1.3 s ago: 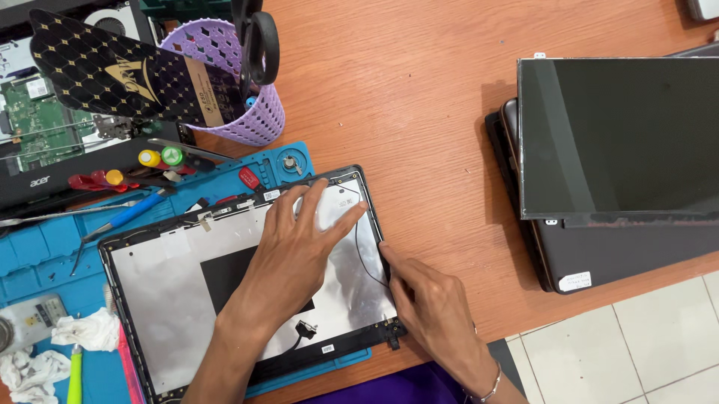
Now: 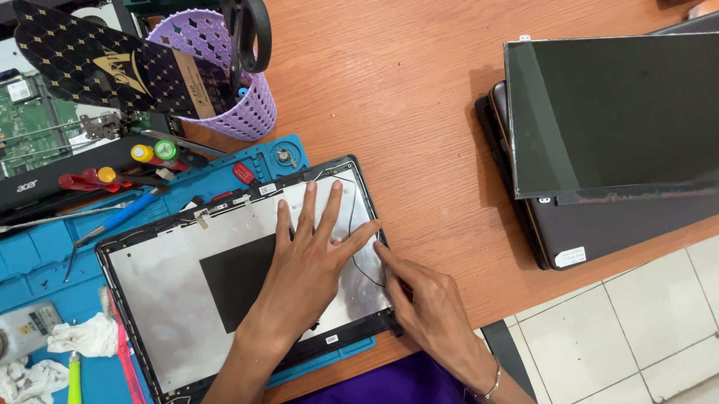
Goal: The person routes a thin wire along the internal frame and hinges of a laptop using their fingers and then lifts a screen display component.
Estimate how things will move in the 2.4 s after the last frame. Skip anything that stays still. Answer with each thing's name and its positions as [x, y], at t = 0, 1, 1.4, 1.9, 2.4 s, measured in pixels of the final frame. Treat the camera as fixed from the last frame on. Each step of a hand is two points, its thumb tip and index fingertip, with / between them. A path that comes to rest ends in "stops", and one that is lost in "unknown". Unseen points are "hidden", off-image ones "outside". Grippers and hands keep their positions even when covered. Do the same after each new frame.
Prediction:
thin black wire: [351, 249] [354, 241] [357, 238] [358, 237] [359, 247]
left hand: [331, 250]/[376, 220] [322, 259]/[376, 228] [318, 259]/[375, 228] [329, 258]/[376, 229] [352, 266]/[380, 242]
right hand: [389, 279]/[379, 242] [390, 279]/[380, 250] [400, 284]/[393, 255] [407, 279]/[399, 256] [399, 292]/[392, 267]

